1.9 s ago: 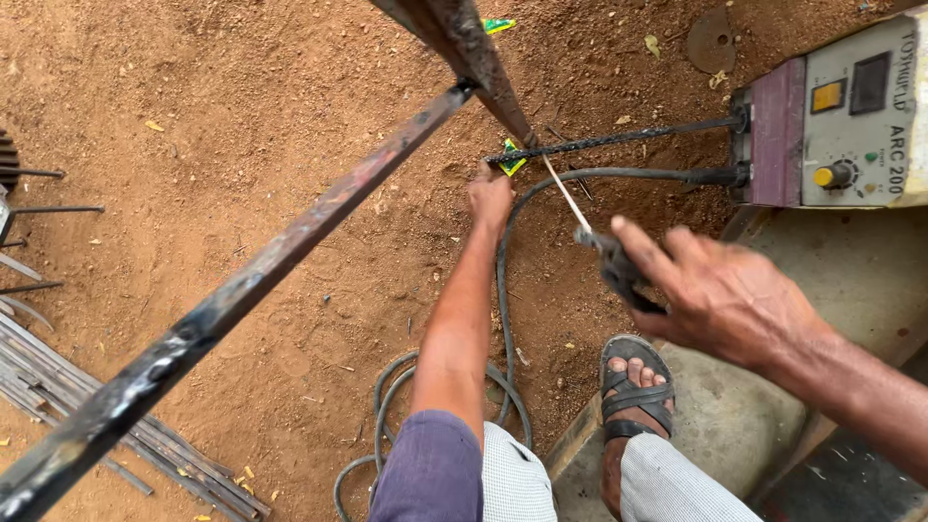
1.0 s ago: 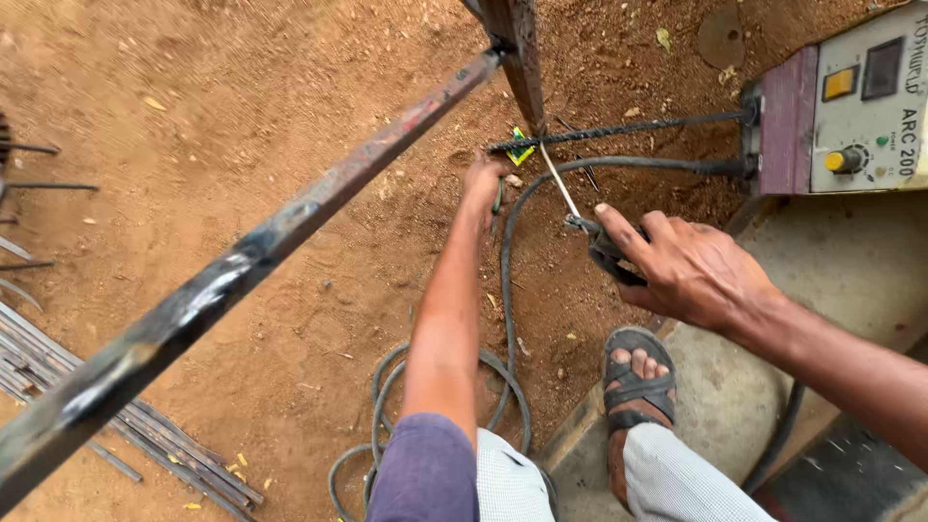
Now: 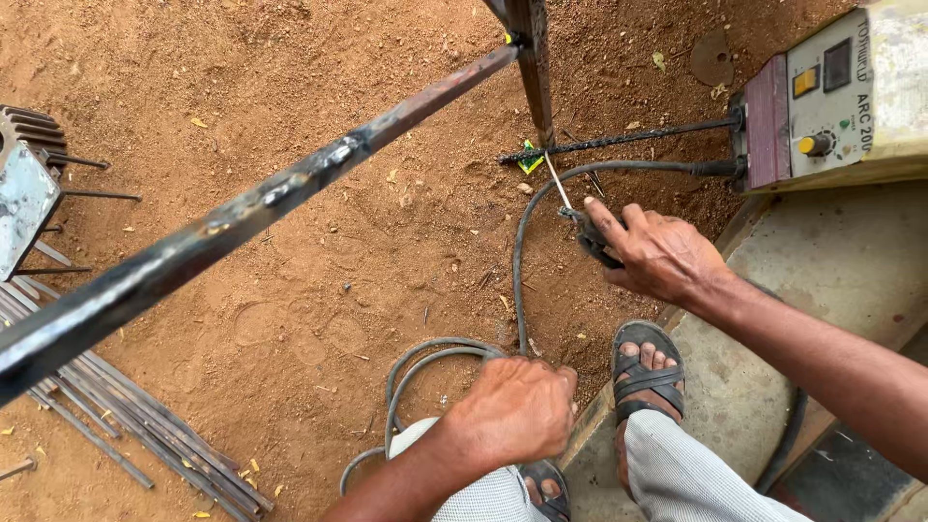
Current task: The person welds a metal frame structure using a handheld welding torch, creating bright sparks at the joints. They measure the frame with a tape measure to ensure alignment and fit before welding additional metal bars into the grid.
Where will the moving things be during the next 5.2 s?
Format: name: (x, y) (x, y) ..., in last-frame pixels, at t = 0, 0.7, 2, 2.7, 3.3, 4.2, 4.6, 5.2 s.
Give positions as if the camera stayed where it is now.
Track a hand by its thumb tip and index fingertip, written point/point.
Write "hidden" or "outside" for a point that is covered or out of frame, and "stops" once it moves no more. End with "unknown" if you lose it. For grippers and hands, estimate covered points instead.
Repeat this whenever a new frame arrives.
black welding electrode holder with rod: (594, 238) (613, 236) (613, 222) (615, 225) (615, 229) (644, 186) (620, 223) (617, 221)
left hand: (551, 404)/(540, 407) (545, 366)/(536, 378) (540, 371)/(529, 385) (546, 372)/(536, 378) (542, 375)/(536, 379) (549, 379)/(539, 372) (546, 341)/(527, 350) (505, 176)/(472, 155)
right hand: (607, 278)/(593, 196) (621, 276)/(607, 193) (622, 264)/(609, 181) (626, 267)/(611, 186) (625, 272)/(613, 190) (621, 224)/(646, 176) (625, 268)/(617, 187) (624, 258)/(609, 180)

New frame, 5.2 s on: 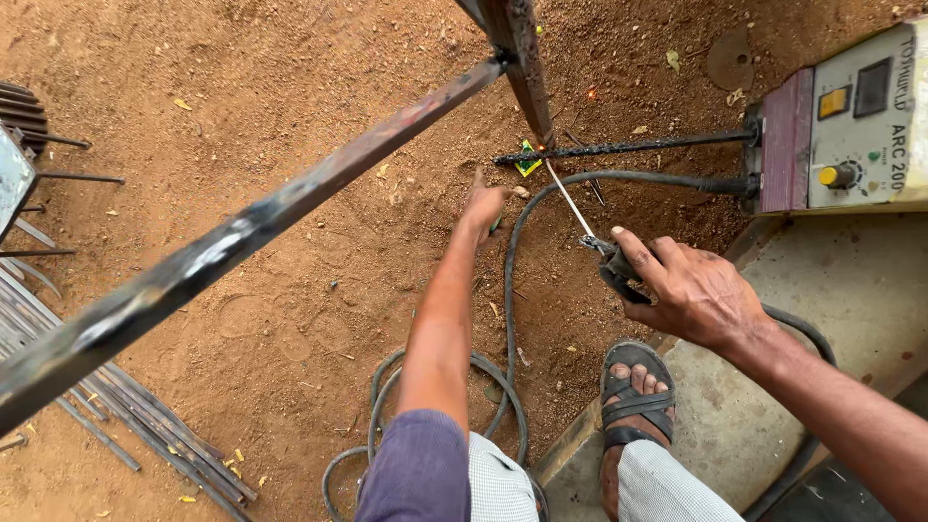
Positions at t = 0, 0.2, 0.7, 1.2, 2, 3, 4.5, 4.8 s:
black welding electrode holder with rod: (621, 270) (615, 272) (612, 272) (610, 265) (610, 268) (607, 262) (586, 268) (586, 270)
left hand: (506, 196)/(472, 169) (505, 195)/(476, 172) (502, 188)/(479, 169) (508, 195)/(481, 174) (508, 199)/(480, 173) (506, 198)/(477, 170) (494, 196)/(489, 184) (486, 229)/(481, 216)
right hand: (626, 308)/(614, 227) (625, 311)/(608, 227) (623, 313)/(606, 226) (619, 308)/(603, 223) (617, 306)/(606, 221) (611, 304)/(603, 217) (596, 309)/(581, 226) (594, 308)/(578, 230)

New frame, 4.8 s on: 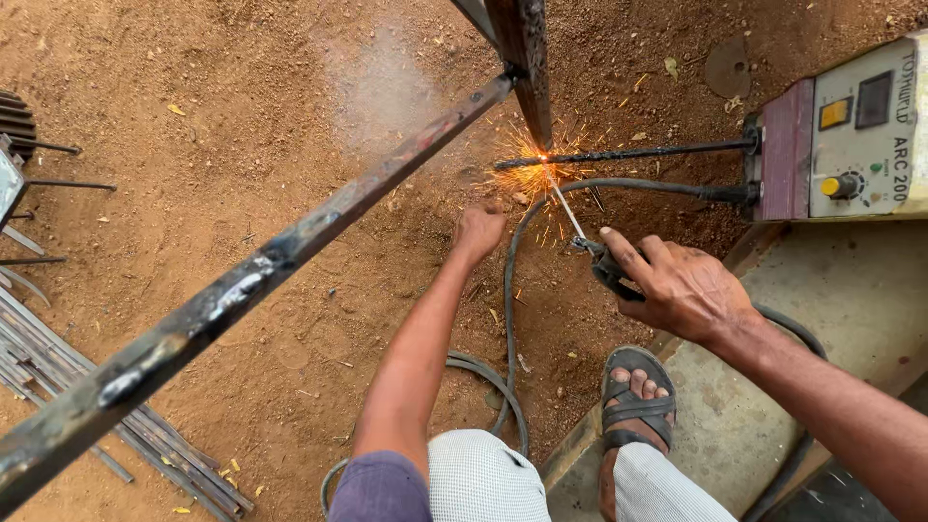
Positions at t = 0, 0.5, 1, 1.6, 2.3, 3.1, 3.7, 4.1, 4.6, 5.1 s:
black welding electrode holder with rod: (610, 268) (611, 275) (615, 265) (623, 265) (618, 258) (620, 256) (627, 250) (619, 268) (609, 281) (687, 445)
left hand: (497, 220)/(492, 206) (519, 287)/(516, 294) (517, 276)/(515, 286) (513, 290)/(511, 295) (521, 287)/(515, 298) (518, 294)/(514, 300) (521, 294)/(516, 299) (532, 294)/(523, 306) (596, 318)/(596, 288) (564, 422)/(559, 417)
right hand: (617, 307)/(604, 226) (620, 306)/(603, 228) (620, 299)/(606, 216) (623, 303)/(613, 217) (628, 293)/(607, 215) (630, 291)/(611, 215) (631, 293)/(613, 208) (616, 312)/(601, 221) (585, 316)/(589, 225) (649, 437)/(676, 351)

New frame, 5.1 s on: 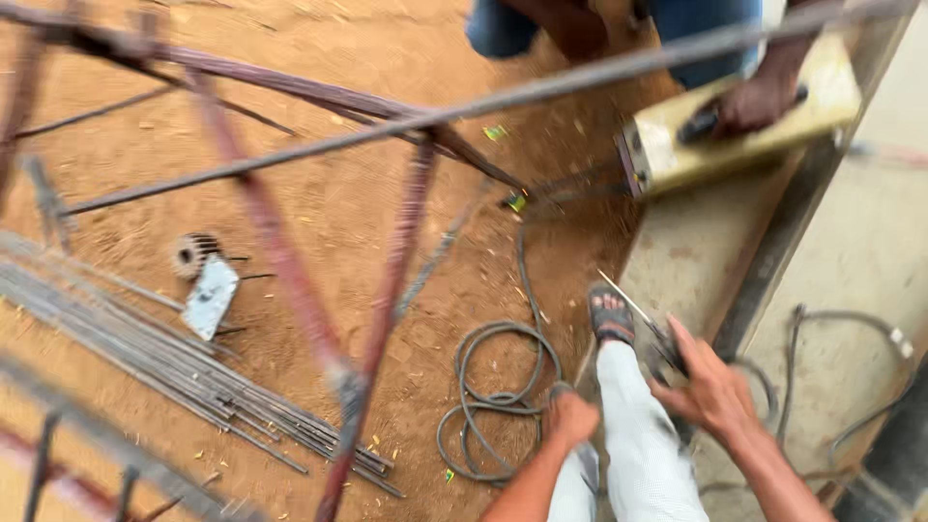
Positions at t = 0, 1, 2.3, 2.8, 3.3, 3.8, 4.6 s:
black welding electrode holder with rod: (671, 351) (665, 416) (277, 441) (228, 451) stops
green and white tape measure: hidden hidden (167, 516) (167, 491) (176, 501) (171, 506) (138, 519)
short gray metal bar: hidden hidden hidden hidden hidden (397, 188) (134, 509)
left hand: (585, 412)/(581, 414) outside (172, 503)/(185, 500) (167, 479)/(181, 473) (165, 476)/(182, 471) (162, 481)/(175, 476) (110, 484)/(136, 492)
right hand: (651, 388)/(673, 321) (656, 348)/(722, 287) (358, 389)/(397, 392) (328, 395)/(351, 396) (320, 258)/(335, 247) (388, 219)/(416, 197) (111, 486)/(139, 475)

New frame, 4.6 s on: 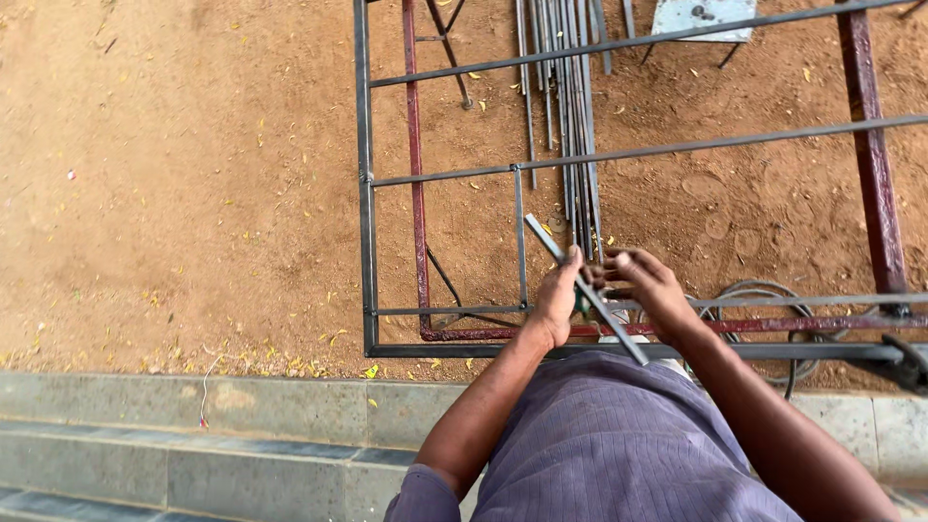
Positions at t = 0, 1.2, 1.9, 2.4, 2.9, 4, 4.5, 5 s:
green and white tape measure: (583, 300) (671, 305) (663, 288) (676, 322) hidden (708, 169) (706, 161) (705, 158)
short gray metal bar: (584, 289) (552, 226) (546, 226) (549, 223) (549, 225) stops
left hand: (573, 250)/(592, 276) (556, 226)/(559, 218) (550, 222)/(551, 222) (553, 225)/(557, 221) (553, 224)/(553, 220) (560, 232)/(558, 226) stops
right hand: (617, 261)/(602, 263) (659, 296)/(660, 287) (646, 283)/(652, 274) (699, 315)/(650, 308) (696, 274)/(663, 337) (686, 182)/(695, 178) (683, 173)/(686, 170) (683, 171)/(685, 167)

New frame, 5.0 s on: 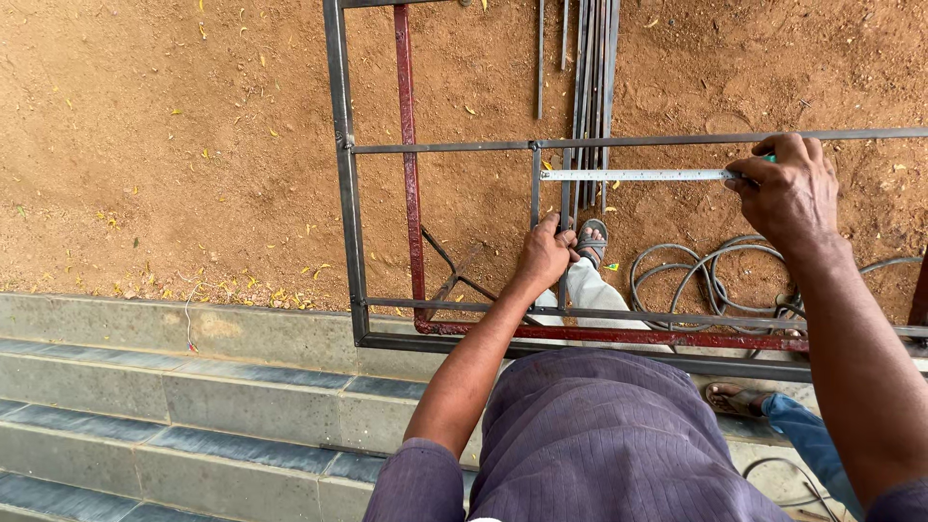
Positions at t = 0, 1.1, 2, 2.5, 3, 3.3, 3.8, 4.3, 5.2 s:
green and white tape measure: (760, 170) (758, 168) (759, 169) (760, 169) (737, 188) (646, 306) (641, 340) (641, 330) (641, 330)
right hand: (730, 180)/(733, 175) (727, 179)/(732, 174) (729, 181)/(732, 175) (729, 182)/(732, 176) (711, 200)/(714, 175) (639, 311)/(634, 284) (640, 345)/(640, 323) (642, 271)/(647, 266) (562, 140)/(566, 142)

